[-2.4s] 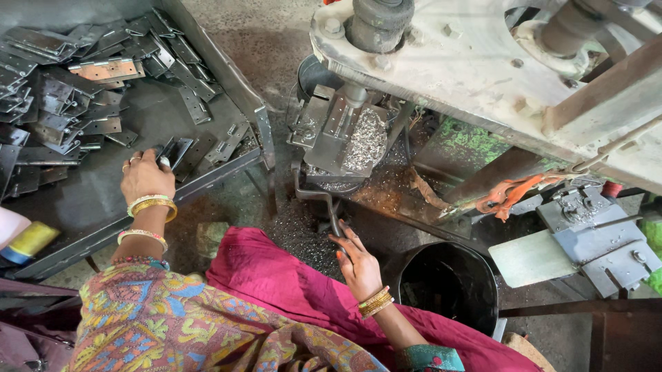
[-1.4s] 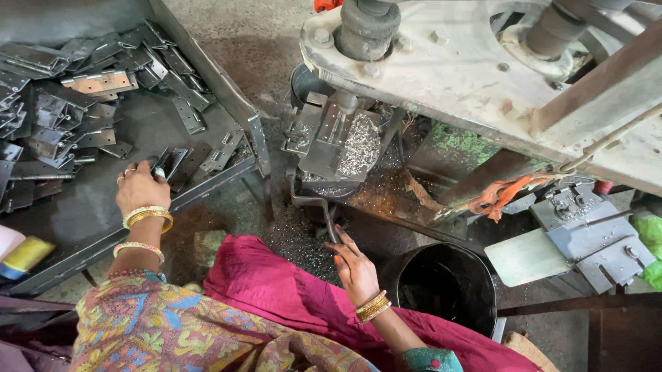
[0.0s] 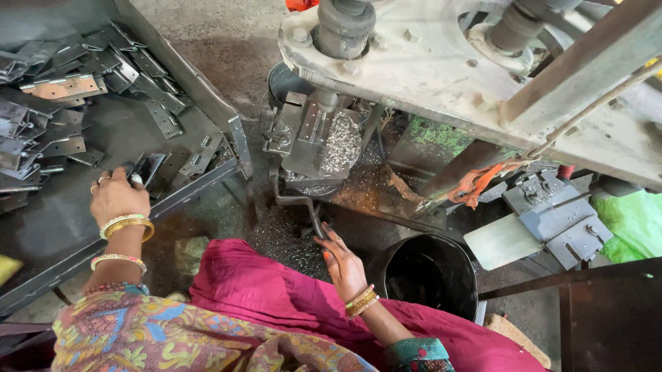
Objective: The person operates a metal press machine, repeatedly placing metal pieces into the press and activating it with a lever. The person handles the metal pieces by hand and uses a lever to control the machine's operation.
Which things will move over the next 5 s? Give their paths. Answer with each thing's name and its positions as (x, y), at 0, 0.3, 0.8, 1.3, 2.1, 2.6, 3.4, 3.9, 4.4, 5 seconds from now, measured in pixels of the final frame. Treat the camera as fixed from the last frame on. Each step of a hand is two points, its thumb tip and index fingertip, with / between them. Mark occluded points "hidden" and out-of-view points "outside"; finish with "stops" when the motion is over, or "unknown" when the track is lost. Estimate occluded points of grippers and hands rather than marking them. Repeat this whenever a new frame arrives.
dark steel hinge: (139, 167) (141, 166) (140, 165) (141, 165) (143, 165) (144, 166) (143, 166) (146, 163) (119, 160) (303, 129)
left hand: (134, 180)/(124, 171) (136, 179)/(125, 174) (136, 180)/(124, 174) (136, 179)/(126, 172) (138, 180)/(129, 174) (139, 180)/(128, 176) (140, 182)/(129, 180) (139, 185)/(131, 175) (118, 164)/(104, 162) (292, 150)/(293, 135)
right hand: (328, 253)/(318, 238) (331, 255)/(320, 240) (328, 252)/(317, 237) (328, 254)/(318, 239) (330, 254)/(319, 239) (329, 254)/(319, 238) (329, 249)/(320, 234) (331, 249)/(325, 233) (329, 250)/(329, 229) (318, 241)/(317, 218)

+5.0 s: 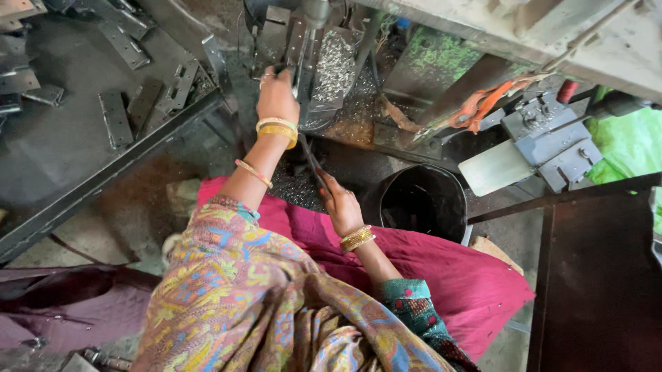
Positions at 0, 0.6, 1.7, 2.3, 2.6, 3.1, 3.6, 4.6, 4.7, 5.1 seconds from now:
dark steel hinge: (300, 64) (298, 75) (300, 59) (304, 51) (305, 46) (287, 32) (303, 74) (304, 70) (297, 69) (302, 56)
left hand: (289, 90)/(288, 71) (299, 109)/(290, 100) (291, 91)/(287, 86) (293, 79)/(291, 73) (293, 71)/(291, 66) (296, 63)/(290, 57) (307, 80)/(293, 69) (295, 100)/(287, 92) (296, 99)/(288, 95) (292, 88)/(289, 84)
right hand: (324, 190)/(321, 166) (323, 185)/(327, 153) (318, 195)/(325, 184) (322, 192)/(331, 183) (325, 192)/(332, 187) (327, 189)/(331, 184) (328, 182)/(331, 172) (322, 196)/(329, 186) (322, 193)/(330, 182) (316, 189)/(326, 179)

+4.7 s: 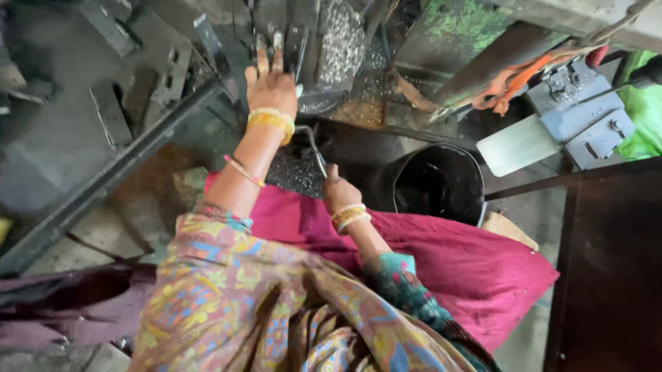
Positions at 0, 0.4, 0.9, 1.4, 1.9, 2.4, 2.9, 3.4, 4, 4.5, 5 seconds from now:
dark steel hinge: (295, 50) (300, 36) (298, 27) (302, 24) hidden hidden hidden hidden hidden hidden hidden
steel hinge with rusty leaf: (111, 114) (111, 114) (111, 114) (111, 114) (111, 114) (117, 102) (120, 95) (305, 138) (317, 139) (308, 80) (304, 61)
left hand: (296, 83)/(288, 79) (291, 71)/(288, 67) (288, 63)/(289, 61) (295, 52)/(293, 49) (276, 71)/(274, 57) (140, 114)/(120, 112) (119, 108)/(105, 107) (321, 148)/(315, 127) (306, 131)/(298, 120) (307, 106)/(299, 89) (294, 79)/(290, 72)
right hand: (328, 181)/(335, 169) (322, 177)/(331, 166) (329, 174)/(339, 166) (330, 174)/(340, 163) (333, 185)/(346, 173) (334, 175)/(347, 159) (334, 176)/(346, 163) (319, 169)/(332, 133) (337, 161)/(334, 137) (330, 168)/(340, 143) (321, 181)/(331, 169)

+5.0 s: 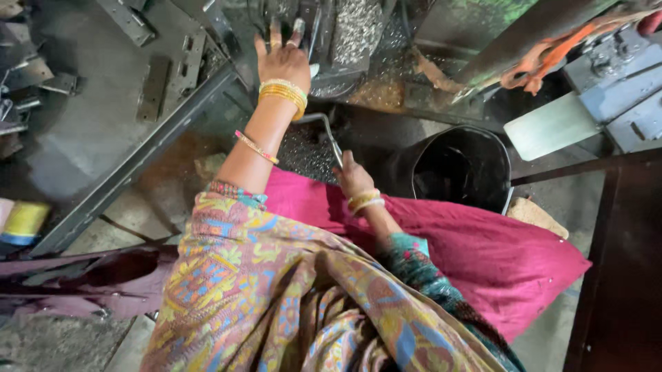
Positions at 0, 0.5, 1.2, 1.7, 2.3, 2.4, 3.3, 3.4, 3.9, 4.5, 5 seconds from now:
steel hinge with rusty leaf: (308, 37) (304, 22) (313, 6) (314, 54) (313, 27) (309, 44) (314, 41) (304, 35) (308, 25) (304, 9) (179, 76)
left hand: (299, 58)/(295, 51) (301, 50)/(303, 32) (302, 11)/(301, 6) (314, 96)/(299, 69) (322, 56)/(311, 51) (313, 72)/(300, 57) (299, 66)/(296, 61) (295, 67)/(293, 62) (297, 40)/(297, 40) (295, 16)/(292, 14) (183, 89)/(165, 71)
right hand: (329, 165)/(340, 153) (330, 163)/(343, 155) (329, 165)/(341, 156) (337, 153)/(342, 143) (337, 153)/(342, 144) (336, 152)/(341, 142) (331, 164)/(342, 156) (332, 160)/(344, 150) (330, 154)/(343, 148) (326, 160)/(340, 154) (342, 160)/(355, 150)

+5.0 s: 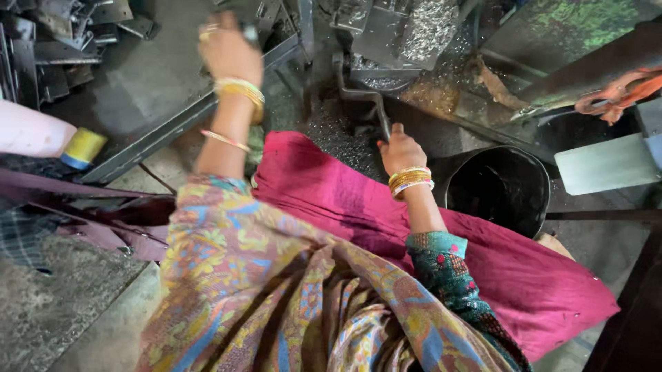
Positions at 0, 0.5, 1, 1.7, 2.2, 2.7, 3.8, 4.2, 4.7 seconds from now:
bent metal press lever: (376, 98) (375, 95) (375, 95) (387, 105) (408, 106) (379, 96) (373, 88) (371, 91) (371, 102)
dark brownish steel hinge: (224, 30) (219, 28) (210, 31) (396, 84) (408, 85) (404, 27) (407, 5) outside outside
left hand: (242, 41)/(229, 20) (211, 39)/(204, 38) (199, 37)/(200, 34) (353, 85)/(353, 62) (375, 74)/(379, 64) (375, 51)/(369, 42) (376, 5)/(373, 3) (373, 3)/(373, 0) outside
right hand: (381, 141)/(396, 133) (379, 140)/(396, 132) (379, 141)/(394, 131) (372, 128)/(397, 105) (399, 117)/(425, 93) (374, 138)/(394, 118) (371, 137)/(385, 132) stops

